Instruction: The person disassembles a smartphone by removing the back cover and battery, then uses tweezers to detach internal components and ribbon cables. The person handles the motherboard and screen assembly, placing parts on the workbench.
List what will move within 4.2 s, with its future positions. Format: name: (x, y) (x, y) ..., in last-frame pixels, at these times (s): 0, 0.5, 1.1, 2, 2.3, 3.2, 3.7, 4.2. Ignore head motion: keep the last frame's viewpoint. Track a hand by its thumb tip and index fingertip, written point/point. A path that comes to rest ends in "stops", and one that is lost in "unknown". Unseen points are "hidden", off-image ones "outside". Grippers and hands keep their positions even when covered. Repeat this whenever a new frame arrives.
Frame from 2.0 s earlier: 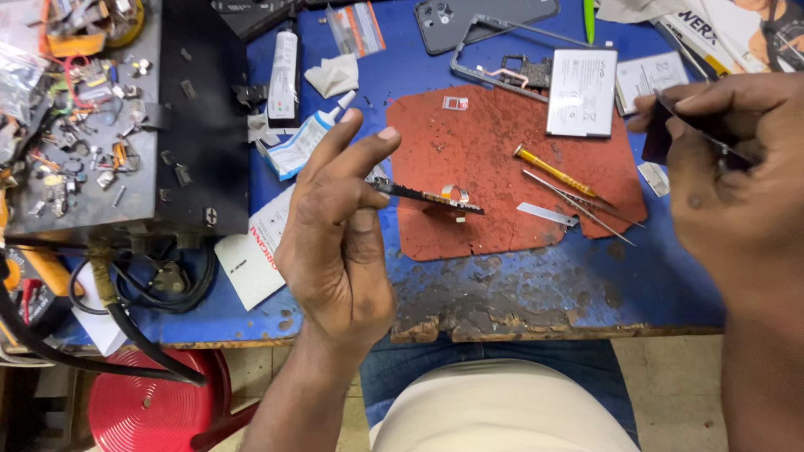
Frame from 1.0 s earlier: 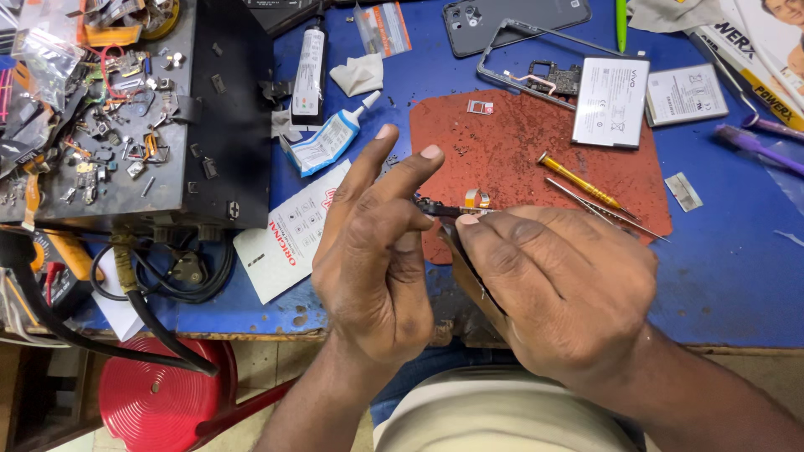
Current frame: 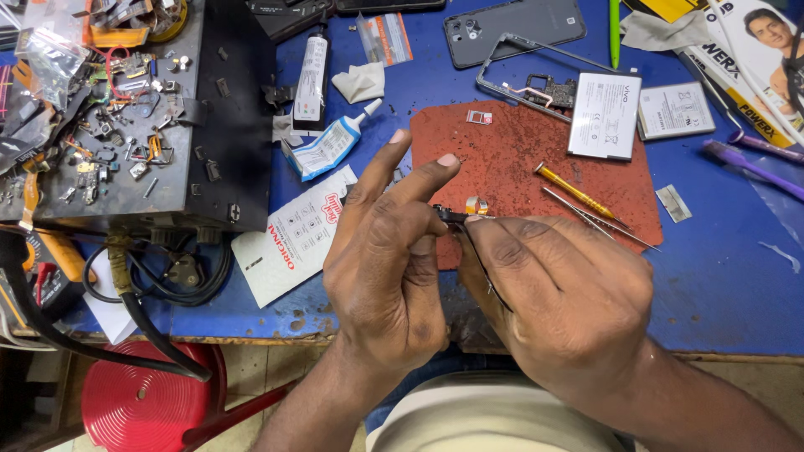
smartphone chassis: (452, 217) (459, 221) (461, 226) (474, 230) (475, 232) (542, 238) (513, 278) (524, 284)
black pry card with gold print: (484, 274) (490, 286) (495, 277) (498, 287) (513, 299) (589, 190) hidden hidden
left hand: (436, 219)/(440, 215) (437, 223)/(442, 222) (443, 223)/(447, 222) (430, 236)/(437, 237) (443, 237)/(454, 235) (500, 173)/(524, 134) (497, 175)/(521, 145) (508, 175)/(528, 155)
right hand: (467, 251)/(479, 221) (471, 253)/(486, 230) (480, 259)/(490, 237) (482, 266)/(496, 251) (492, 266)/(508, 250) (546, 197)/(558, 173) (535, 232)/(542, 231) (540, 232)/(534, 206)

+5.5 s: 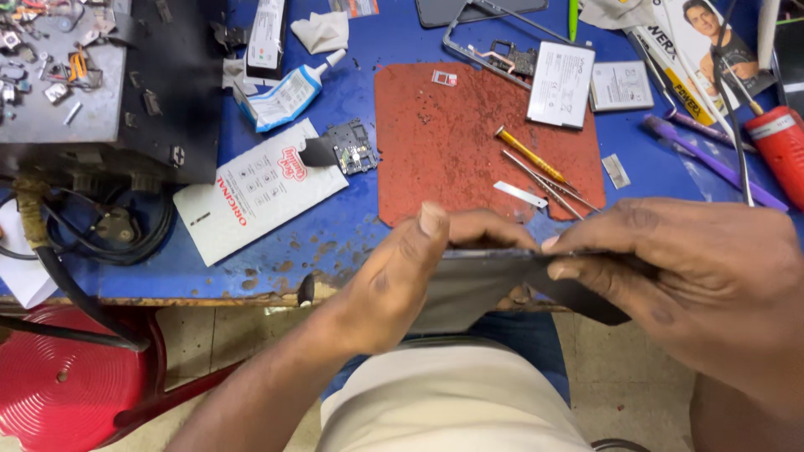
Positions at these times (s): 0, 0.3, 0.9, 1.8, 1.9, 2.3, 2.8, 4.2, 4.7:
smartphone chassis: (484, 255) (465, 335) (492, 430) outside outside outside outside outside (482, 419)
smartphone display panel: (467, 289) (456, 380) outside outside outside outside outside hidden hidden
black pry card with gold print: (584, 289) (575, 357) outside outside outside hidden hidden (611, 381) (525, 396)
left hand: (423, 206)/(534, 255) (411, 289)/(516, 334) (437, 385)/(539, 423) outside/(610, 445) outside/(612, 445) outside outside/(653, 451) (530, 366)/(580, 352) (526, 356)/(569, 340)
right hand: (562, 260)/(564, 237) (565, 340)/(572, 313) (595, 427)/(612, 413) outside/(639, 447) outside/(643, 447) outside outside outside outside

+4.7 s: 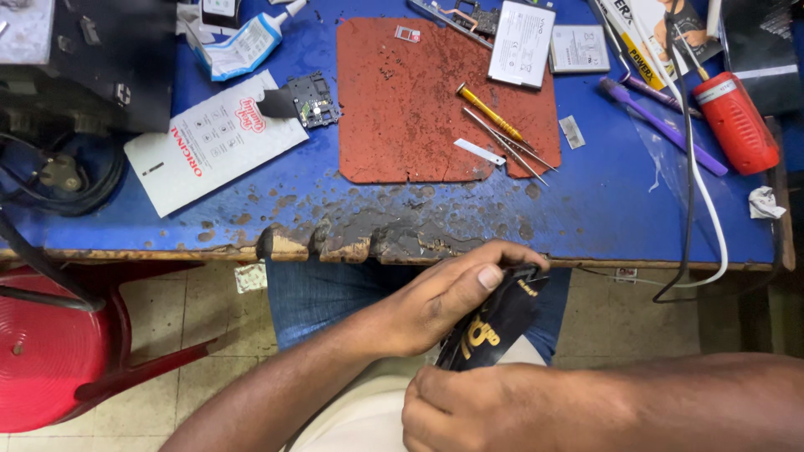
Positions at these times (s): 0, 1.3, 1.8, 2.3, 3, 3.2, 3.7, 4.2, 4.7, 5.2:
smartphone chassis: (452, 342) (505, 139) (449, 139) (407, 114) (404, 89) (433, 87) (429, 83) (430, 92) (421, 94) (418, 96)
smartphone display panel: hidden (527, 137) (480, 135) (434, 147) (430, 93) (456, 89) stops
black pry card with gold print: (496, 324) (689, 82) (689, 82) (689, 82) (611, 98) (585, 103) (511, 118) (475, 141) (465, 152) (456, 158)
left hand: (495, 270)/(540, 266) (556, 206)/(532, 28) (498, 212)/(447, 47) (388, 238)/outside (451, 154)/(439, 61) (468, 148)/(464, 57) (466, 138)/(460, 55) (465, 147)/(466, 63) (463, 146)/(469, 67) (459, 153)/(468, 77)
right hand: (465, 437)/(441, 408) (491, 191)/(532, 51) (449, 189)/(476, 46) (440, 186)/(413, 67) (588, 129)/(629, 56) (707, 120)/(722, 80) (485, 195)/(508, 165) (461, 189)/(477, 187) (458, 196)/(474, 197) (454, 208)/(468, 204)

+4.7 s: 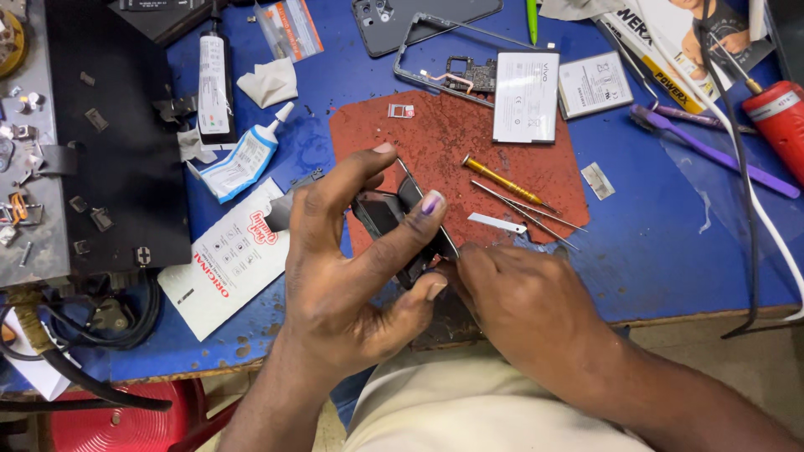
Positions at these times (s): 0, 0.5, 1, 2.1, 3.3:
smartphone chassis: (392, 235) (390, 236) (386, 241) (369, 246) (336, 269)
smartphone display panel: (425, 213) (428, 212) (425, 213) (409, 207) (599, 183)
black pry card with gold print: (452, 274) (448, 267) (452, 264) (596, 162) hidden
left hand: (447, 275)/(438, 204) (443, 285)/(440, 211) (430, 282)/(433, 208) (403, 285)/(403, 225) (358, 342)/(250, 266)
right hand: (463, 278)/(479, 282) (462, 285)/(476, 281) (477, 285)/(494, 287) (584, 182)/(631, 132) (495, 271)/(507, 139)

